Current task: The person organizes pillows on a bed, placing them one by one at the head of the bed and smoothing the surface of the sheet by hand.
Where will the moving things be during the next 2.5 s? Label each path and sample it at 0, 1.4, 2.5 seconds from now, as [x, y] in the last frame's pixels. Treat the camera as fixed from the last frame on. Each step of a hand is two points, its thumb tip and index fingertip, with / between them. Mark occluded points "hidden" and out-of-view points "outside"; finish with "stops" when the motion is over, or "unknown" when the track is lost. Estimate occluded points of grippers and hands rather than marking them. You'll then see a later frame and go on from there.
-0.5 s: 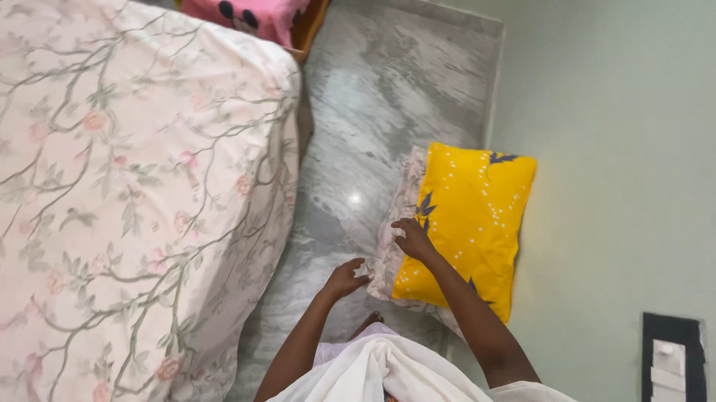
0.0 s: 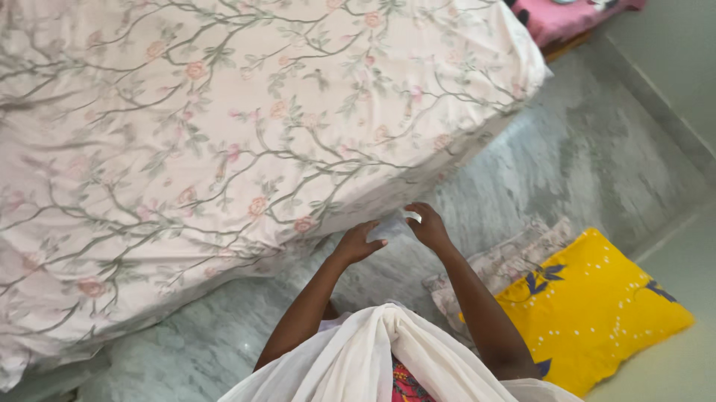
small whitish piece of cloth: [392, 229] [246, 143] hidden
left hand: [385, 244]/[379, 222] [240, 146]/[225, 132] [244, 133]/[227, 122]
right hand: [407, 220]/[407, 208] [254, 142]/[246, 125] [251, 130]/[255, 108]

